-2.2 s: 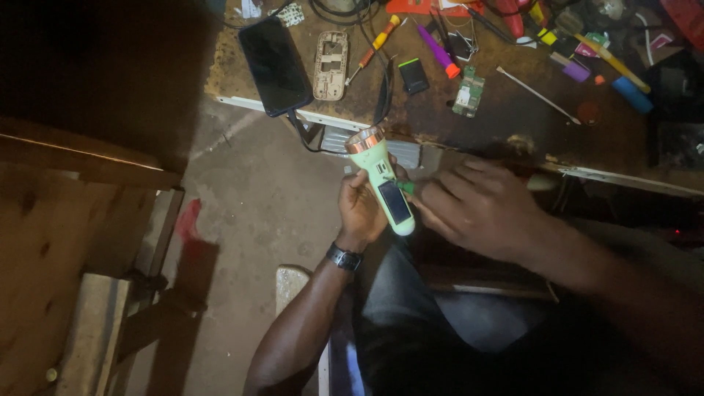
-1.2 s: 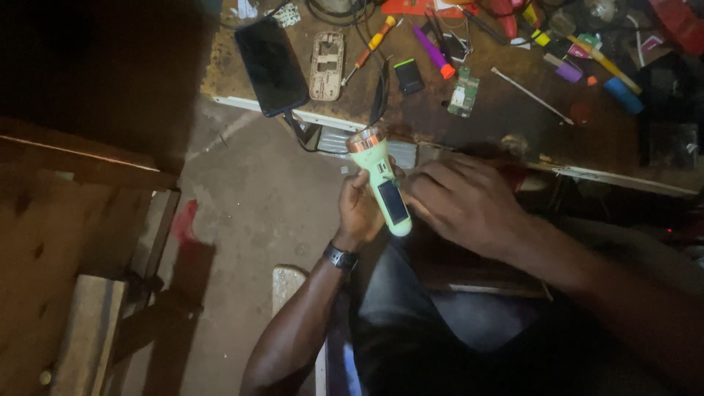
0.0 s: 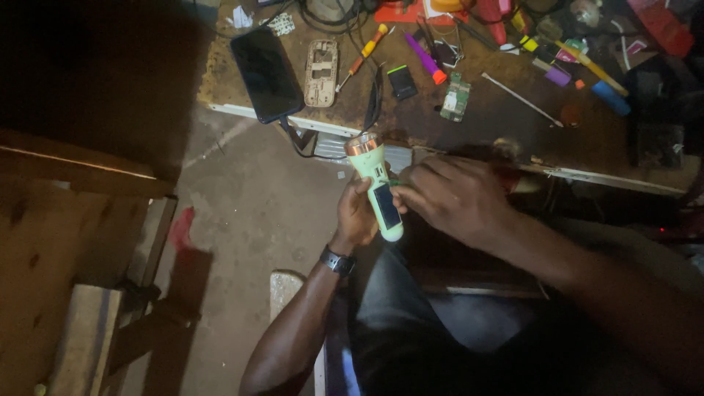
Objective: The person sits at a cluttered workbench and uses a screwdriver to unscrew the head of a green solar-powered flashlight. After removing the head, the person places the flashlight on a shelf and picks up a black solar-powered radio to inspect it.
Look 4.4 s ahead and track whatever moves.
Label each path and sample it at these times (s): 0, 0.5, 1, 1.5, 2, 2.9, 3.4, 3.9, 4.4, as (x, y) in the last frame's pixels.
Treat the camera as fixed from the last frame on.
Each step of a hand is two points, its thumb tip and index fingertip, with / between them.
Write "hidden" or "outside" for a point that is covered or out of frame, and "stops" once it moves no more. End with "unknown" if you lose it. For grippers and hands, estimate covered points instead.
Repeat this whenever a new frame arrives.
green-handled screwdriver: (399, 184) (404, 185) (408, 184) (411, 184) (418, 179) (427, 180) (425, 182) stops
left hand: (369, 178)/(392, 169) (368, 182)/(386, 166) (365, 176)/(387, 166) (374, 179)/(390, 166) (389, 201)/(386, 162) stops
right hand: (391, 190)/(412, 182) (393, 190)/(408, 180) (390, 195)/(404, 186) (396, 189)/(410, 180) (405, 187)/(414, 174) (409, 180)/(410, 164) (403, 180)/(414, 173) stops

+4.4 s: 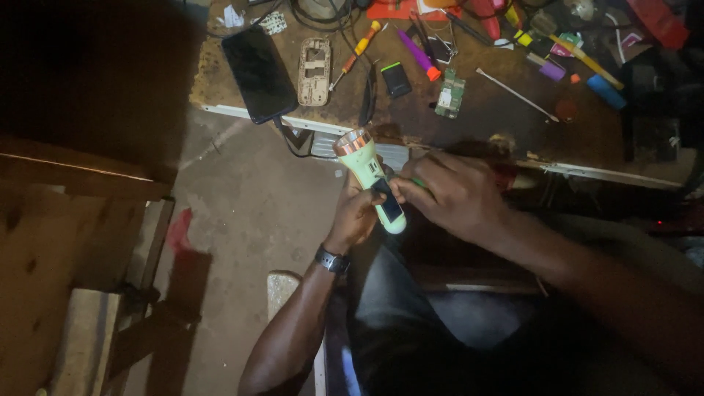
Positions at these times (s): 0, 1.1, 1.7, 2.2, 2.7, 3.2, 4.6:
green-handled screwdriver: (415, 181) (410, 180) (399, 178) hidden hidden hidden hidden
right hand: (395, 181)/(407, 177) (397, 187)/(419, 175) (413, 184)/(415, 177) (412, 186)/(410, 185) (409, 191)/(420, 189) (404, 188)/(405, 179) (406, 195)/(409, 187)

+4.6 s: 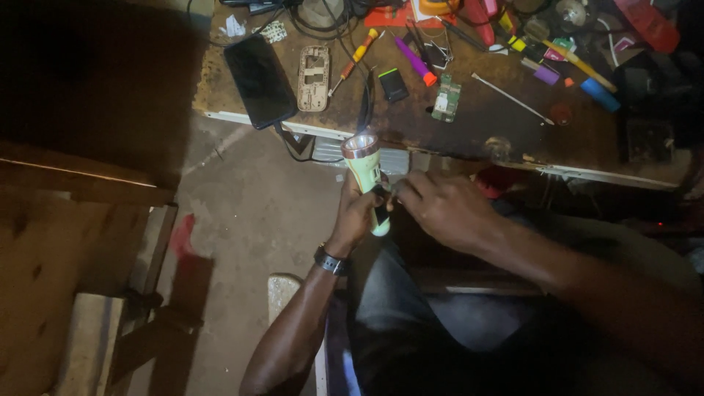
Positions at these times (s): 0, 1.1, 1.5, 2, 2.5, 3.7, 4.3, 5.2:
left hand: (383, 198)/(379, 172) (386, 188)/(378, 172) (376, 184)/(368, 166) (365, 183)/(364, 157) (338, 166)/(375, 165) (330, 164)/(370, 148) (329, 166)/(371, 149) (345, 171)/(370, 159)
right hand: (403, 197)/(406, 189) (407, 195)/(408, 187) (395, 192)/(406, 181) (407, 186)/(410, 174) (415, 189)/(409, 182) (408, 192)/(404, 186) (403, 200)/(397, 191) (401, 196)/(398, 186)

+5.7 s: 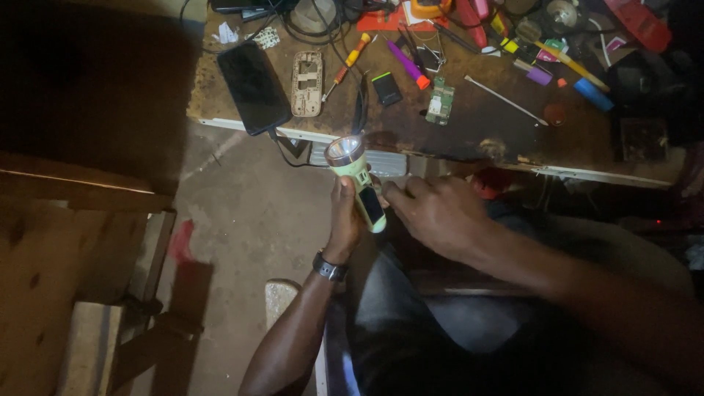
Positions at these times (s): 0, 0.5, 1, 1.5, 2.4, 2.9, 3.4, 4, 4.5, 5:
green-handled screwdriver: hidden hidden hidden hidden hidden hidden (410, 178) (462, 106) (468, 104) (475, 101)
left hand: (341, 177)/(366, 165) (342, 179)/(363, 166) (352, 181)/(366, 160) (351, 179)/(364, 166) (347, 173)/(365, 160) (323, 171)/(359, 158) (319, 176)/(370, 162) (326, 174)/(374, 168) (330, 174)/(377, 181) (346, 179)/(379, 175)
right hand: (392, 201)/(393, 188) (391, 199)/(395, 193) (395, 199)/(398, 195) (394, 205)/(396, 199) (389, 198)/(398, 189) (396, 195)/(401, 186) (406, 183)/(419, 174) (461, 118)/(462, 99) (493, 126)/(467, 101) (448, 114)/(444, 113)

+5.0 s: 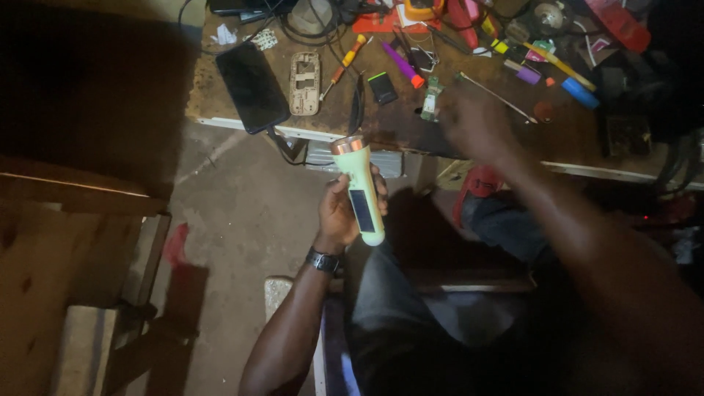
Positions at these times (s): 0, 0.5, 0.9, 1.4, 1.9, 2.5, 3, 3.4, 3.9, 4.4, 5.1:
light green solar flashlight: (360, 189) (364, 194) (361, 184) (368, 220) (373, 216) (378, 218) (379, 214) (361, 195) (372, 186) (375, 189) (378, 191)
left hand: (343, 175)/(376, 171) (357, 187)/(384, 170) (385, 192)/(378, 168) (355, 250)/(364, 185) (365, 236)/(372, 184) (338, 260)/(342, 225) (385, 223)/(382, 193) (387, 217)/(378, 194) (386, 198)/(370, 180) (396, 213)/(378, 192) (383, 212)/(378, 183)
right hand: (442, 111)/(439, 111) (358, 193)/(347, 142) (352, 215)/(346, 148) (348, 261)/(343, 190) (341, 250)/(353, 186) (348, 235)/(350, 205) (364, 243)/(344, 203) (358, 221)/(349, 168) (365, 208)/(369, 159) (380, 224)/(374, 152) (377, 220)/(368, 163)

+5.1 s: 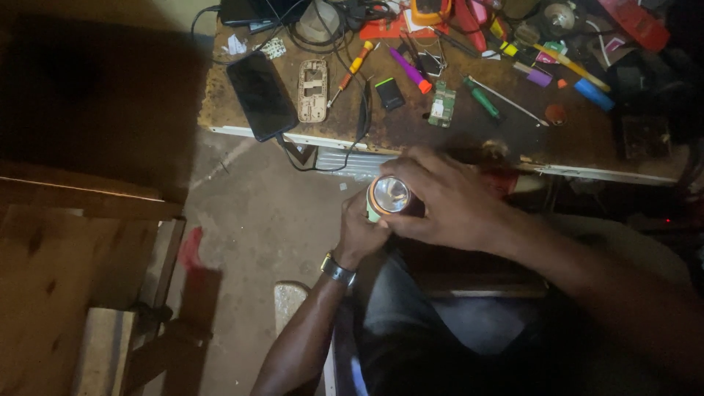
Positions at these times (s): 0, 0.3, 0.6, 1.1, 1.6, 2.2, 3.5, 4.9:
left hand: (392, 219)/(388, 190) (399, 208)/(390, 203) (401, 213)/(392, 196) (401, 199)/(389, 193) (395, 199)/(384, 193) (401, 199)/(381, 200) (391, 201)/(380, 202) (385, 203)/(377, 202)
right hand: (386, 227)/(377, 170) (418, 219)/(370, 177) (385, 223)/(379, 168) (404, 218)/(393, 179) (394, 215)/(381, 191) (391, 215)/(389, 160) (422, 211)/(388, 172) (415, 207)/(394, 161)

